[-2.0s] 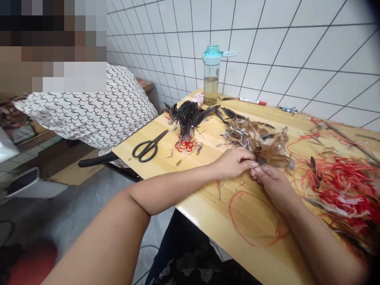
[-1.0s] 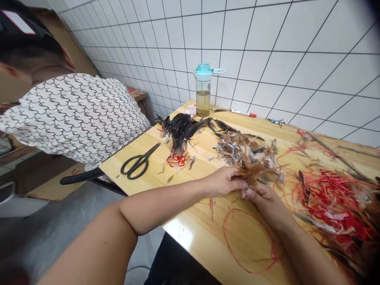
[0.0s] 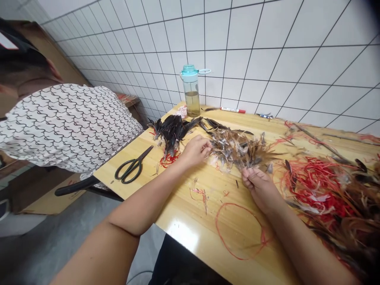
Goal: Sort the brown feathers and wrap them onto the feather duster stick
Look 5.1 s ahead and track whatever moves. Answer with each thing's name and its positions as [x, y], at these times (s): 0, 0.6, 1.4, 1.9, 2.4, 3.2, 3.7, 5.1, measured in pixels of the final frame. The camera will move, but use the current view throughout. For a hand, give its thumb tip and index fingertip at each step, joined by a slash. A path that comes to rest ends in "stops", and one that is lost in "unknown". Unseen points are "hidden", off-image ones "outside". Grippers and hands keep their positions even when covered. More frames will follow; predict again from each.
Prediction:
left hand: [208, 147]/[210, 149] [210, 159]/[211, 162] [240, 169]/[234, 164] [232, 161]/[229, 158] [211, 156]/[209, 154] [216, 161]/[215, 161] [220, 165]/[220, 164] [231, 162]/[223, 166]
right hand: [245, 168]/[246, 178] [245, 167]/[243, 178] [234, 170]/[237, 181] [237, 170]/[237, 178] [241, 168]/[241, 177] [240, 168]/[240, 179] stops

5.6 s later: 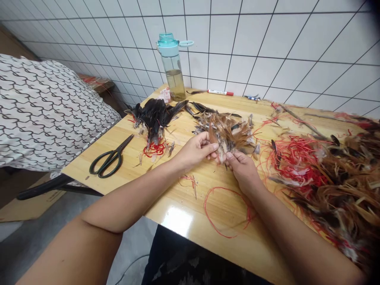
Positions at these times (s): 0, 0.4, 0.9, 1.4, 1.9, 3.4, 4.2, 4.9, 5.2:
bunch of brown feathers: [230, 137] [229, 139] [229, 144] [233, 140] [231, 137] [230, 143] [228, 139] [225, 140] [222, 135]
left hand: [224, 146]/[216, 145] [221, 147]/[218, 144] [218, 149]/[218, 147] [224, 154]/[221, 155] [227, 148]/[220, 151] [229, 161]/[221, 163] [227, 155]/[223, 154] [227, 158]/[220, 161] [227, 153]/[217, 155]
right hand: [224, 152]/[227, 164] [223, 156]/[224, 165] [217, 161]/[220, 165] [220, 155]/[224, 165] [222, 153]/[222, 161] [219, 160]/[225, 170] [226, 161]/[221, 167] [218, 159]/[219, 168] [219, 156]/[216, 159]

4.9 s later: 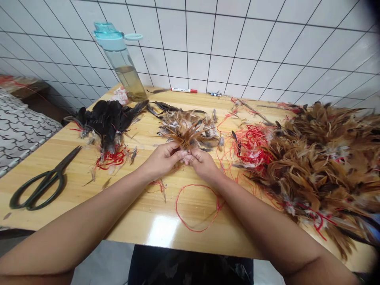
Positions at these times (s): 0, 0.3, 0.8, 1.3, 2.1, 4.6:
left hand: [190, 153]/[186, 157] [188, 148]/[182, 152] [190, 150]/[186, 151] [193, 153]/[192, 149] [192, 151]/[188, 155] [106, 153]/[107, 157]
right hand: [185, 156]/[186, 165] [185, 153]/[182, 157] [184, 154]/[184, 154] [186, 156]/[191, 160] [185, 154]/[184, 163] unknown

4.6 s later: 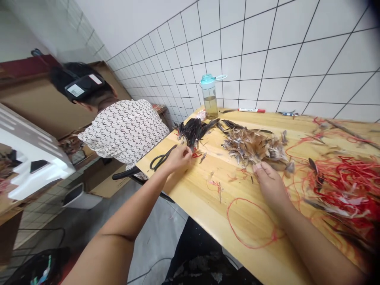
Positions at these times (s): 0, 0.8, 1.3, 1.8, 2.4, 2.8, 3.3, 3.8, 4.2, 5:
bunch of brown feathers: hidden hidden [273, 148] [289, 146] hidden outside [266, 141] [257, 152] [265, 153] [266, 149]
long looped red string: [251, 222] [251, 222] [253, 213] [232, 212] [246, 214] [221, 202] stops
short red tie string: hidden hidden hidden hidden hidden hidden hidden [200, 157] [231, 150] [246, 159]
left hand: [190, 153]/[190, 156] [215, 167]/[216, 167] [235, 188]/[233, 193] [217, 192]/[215, 195] [296, 185]/[294, 189] [236, 152]/[235, 155] [190, 147]/[192, 150] [199, 151]/[200, 153] [226, 144]/[225, 146] [235, 152]/[235, 154]

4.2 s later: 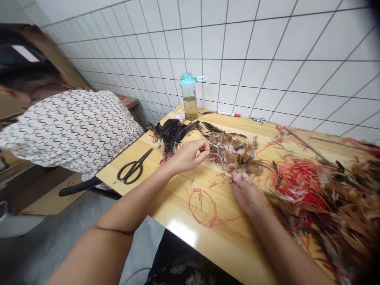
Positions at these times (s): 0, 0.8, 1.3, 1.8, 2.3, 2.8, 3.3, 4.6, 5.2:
bunch of brown feathers: [242, 160] [243, 156] [235, 158] [243, 156] [234, 160] [236, 155] [237, 159] stops
short red tie string: [212, 158] [225, 166] [230, 174] [238, 173] [235, 172] [232, 170] [231, 173] [231, 177] [227, 176]
left hand: [207, 152]/[206, 154] [216, 159]/[215, 162] [233, 168]/[231, 170] [232, 178]/[231, 183] [226, 172]/[225, 176] [226, 171]/[227, 176] [226, 173]/[226, 177] [232, 174]/[230, 178] [230, 174]/[233, 174]
right hand: [233, 174]/[236, 180] [238, 167]/[238, 175] [233, 180]/[226, 180] [241, 169]/[240, 177] [232, 182]/[226, 185] [234, 174]/[236, 180] [233, 173]/[236, 179] [230, 177]/[230, 177] [229, 178]/[230, 183]

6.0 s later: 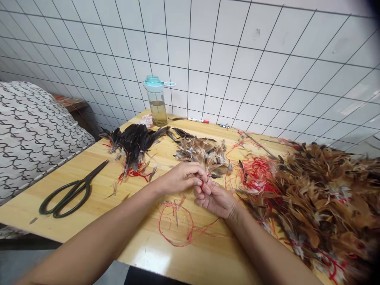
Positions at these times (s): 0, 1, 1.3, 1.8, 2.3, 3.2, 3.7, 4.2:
short red tie string: [203, 183] [205, 174] [206, 175] [204, 171] [203, 175] [201, 175] [204, 180] [203, 176]
left hand: [203, 180]/[204, 184] [205, 174]/[202, 175] [204, 175]/[206, 174] [208, 175]/[203, 175] [207, 178]/[205, 177] [199, 175]/[203, 174] [202, 176]/[206, 179] [200, 173]/[204, 177]
right hand: [204, 183]/[209, 193] [204, 181]/[203, 185] [204, 181]/[202, 184] [204, 181]/[203, 187] [204, 181]/[204, 188] [213, 172]/[210, 172] [206, 178]/[203, 180] [206, 176]/[204, 172]

